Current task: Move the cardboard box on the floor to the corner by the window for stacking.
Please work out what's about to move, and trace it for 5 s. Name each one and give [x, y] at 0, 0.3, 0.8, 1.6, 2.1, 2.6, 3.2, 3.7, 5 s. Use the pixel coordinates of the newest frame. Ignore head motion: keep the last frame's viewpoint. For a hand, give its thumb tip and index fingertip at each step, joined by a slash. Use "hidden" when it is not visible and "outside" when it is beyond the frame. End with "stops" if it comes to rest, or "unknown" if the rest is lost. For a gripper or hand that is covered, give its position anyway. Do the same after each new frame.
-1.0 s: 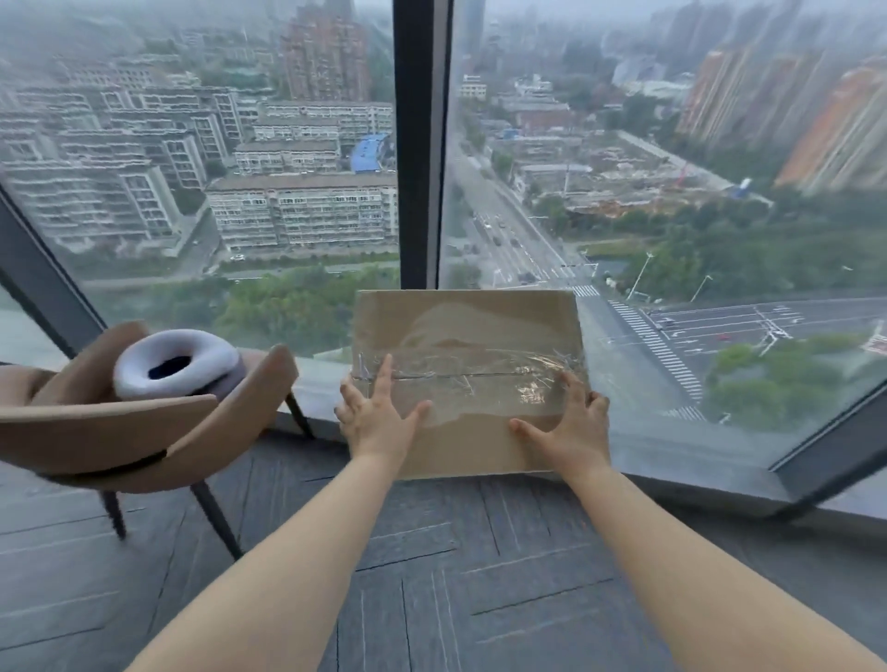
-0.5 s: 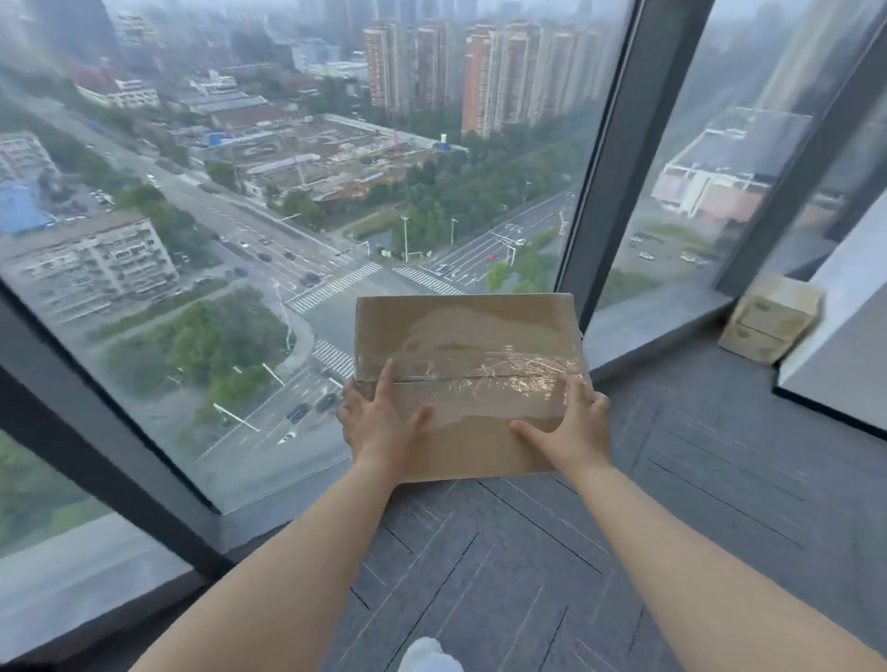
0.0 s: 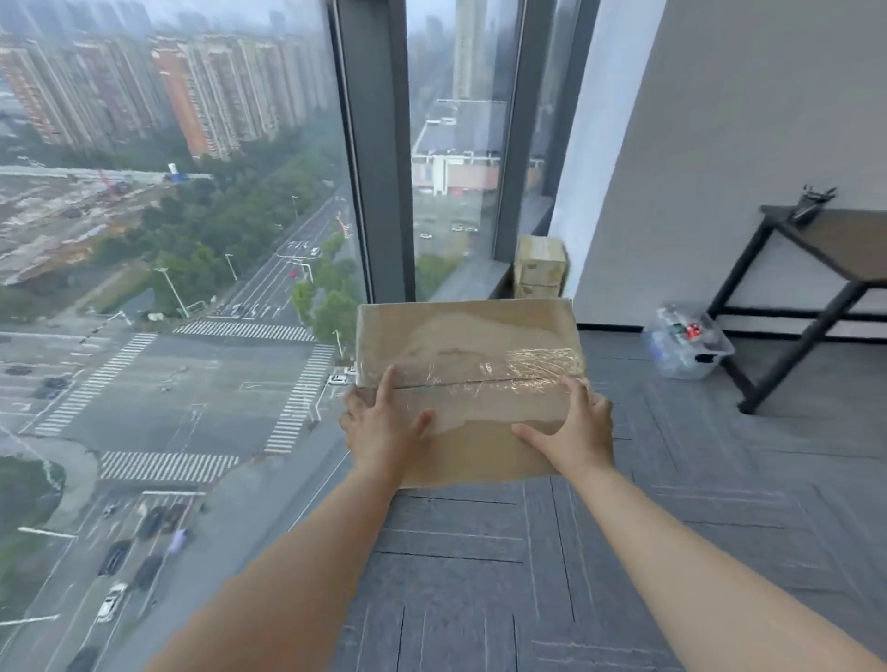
taped brown cardboard box: [468, 389] [500, 350] [547, 272] [551, 211] [544, 181] [548, 173] [537, 193] [531, 208] [538, 223]
left hand: [429, 406]/[390, 364] [463, 358]/[431, 322] [521, 276]/[493, 253] [532, 211]/[515, 198] [529, 182]/[514, 172] [535, 173]/[520, 167] [521, 191]/[513, 191] [516, 212]/[510, 207] [524, 232]/[515, 230]
right hand: [511, 426]/[558, 377] [535, 385]/[583, 349] [574, 294]/[605, 273] [569, 222]/[592, 214] [561, 190]/[580, 183] [564, 177]/[577, 172] [552, 196]/[562, 193] [546, 211]/[555, 208] [536, 242]/[546, 231]

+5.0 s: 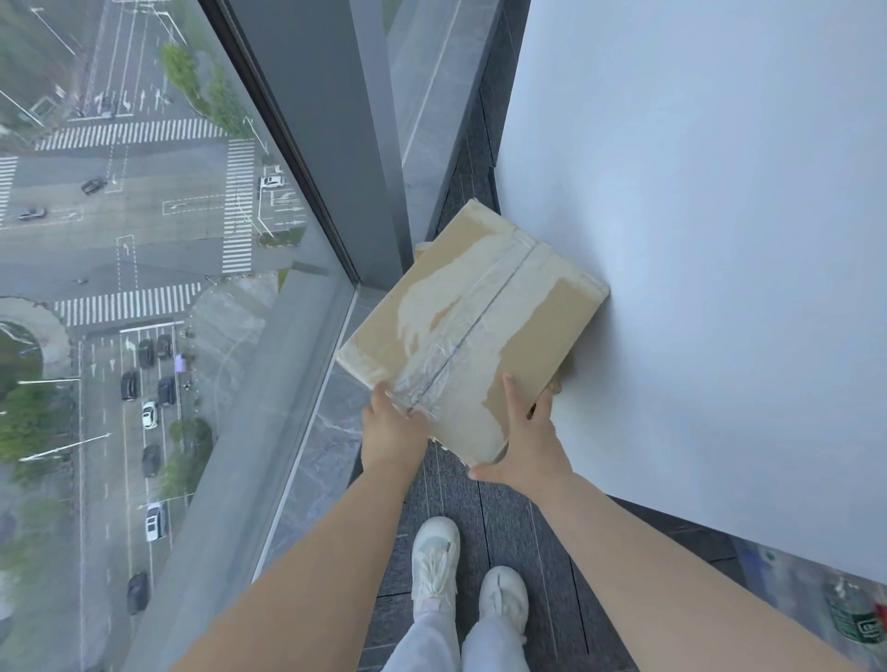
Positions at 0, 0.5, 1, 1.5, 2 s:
taped brown cardboard box: [473, 328] [472, 323] [501, 293] stops
left hand: [412, 411]/[377, 376] [408, 385]/[356, 367] [438, 381]/[409, 364] [428, 367]/[419, 370] [423, 385]/[410, 380]
right hand: [466, 474]/[509, 370] [507, 458]/[516, 373] [599, 399]/[574, 345] [580, 384]/[579, 340] [575, 399]/[574, 352]

